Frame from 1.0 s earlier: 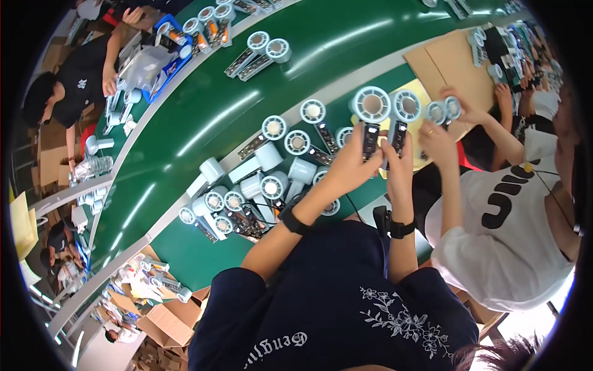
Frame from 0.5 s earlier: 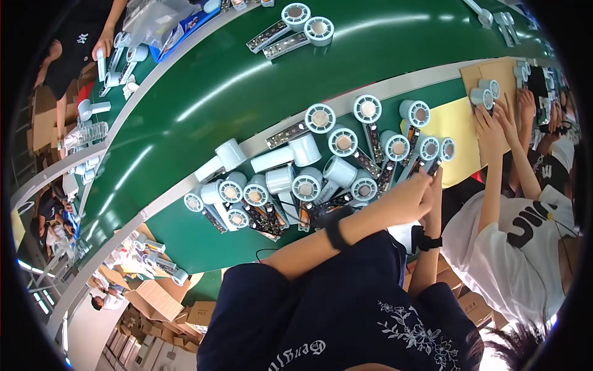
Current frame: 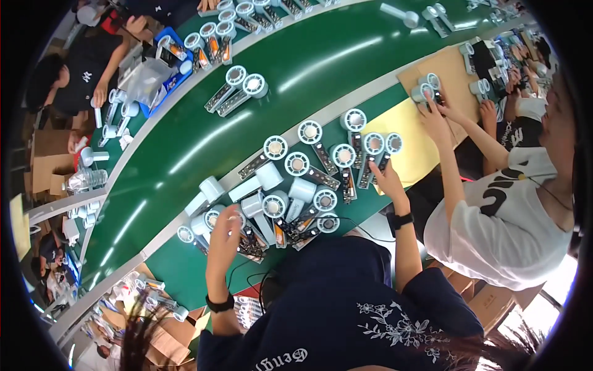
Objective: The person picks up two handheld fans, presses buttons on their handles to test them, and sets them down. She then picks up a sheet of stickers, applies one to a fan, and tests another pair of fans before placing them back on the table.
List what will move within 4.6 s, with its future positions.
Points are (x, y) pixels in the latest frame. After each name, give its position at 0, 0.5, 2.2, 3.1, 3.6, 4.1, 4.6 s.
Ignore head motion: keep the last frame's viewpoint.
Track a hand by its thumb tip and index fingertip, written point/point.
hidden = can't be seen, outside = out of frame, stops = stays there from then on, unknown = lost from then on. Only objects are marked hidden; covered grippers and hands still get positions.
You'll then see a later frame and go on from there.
light blue handheld fan: (389, 152) (388, 134) hidden hidden hidden (389, 153) (389, 153)
light blue handheld fan: (174, 309) (174, 309) (201, 282) (206, 285) (196, 275) (178, 291) (170, 320)
light blue handheld fan: (402, 16) (402, 16) (402, 16) (345, 12) (66, 318) (86, 359) outside
left hand: (241, 224)/(239, 212) (208, 300)/(204, 297) (204, 289)/(196, 287) (216, 285)/(220, 282) (203, 278)/(207, 269) (190, 295)/(190, 279) (190, 318)/(192, 290)
right hand: (373, 163)/(380, 155) (376, 159)/(377, 162) (361, 23)/(353, 31) (338, 16)/(338, 19) (141, 189)/(136, 197) unknown

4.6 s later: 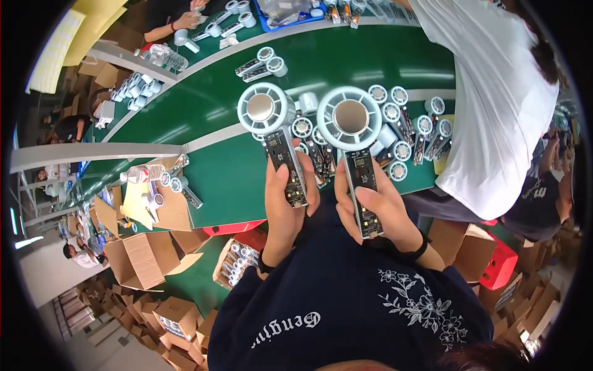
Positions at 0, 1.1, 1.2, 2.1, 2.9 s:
light blue handheld fan: (274, 137) (311, 143) (313, 141) (345, 123) (393, 112)
light blue handheld fan: (357, 150) (371, 142) (372, 141) (413, 135) (457, 142)
left hand: (279, 163)/(297, 138) (319, 176)/(328, 146) (321, 174)/(329, 144) (355, 160)/(356, 129) (399, 149)/(397, 124)
right hand: (357, 187)/(336, 166) (372, 178)/(349, 152) (374, 176)/(351, 150) (413, 174)/(384, 139) (452, 178)/(426, 134)

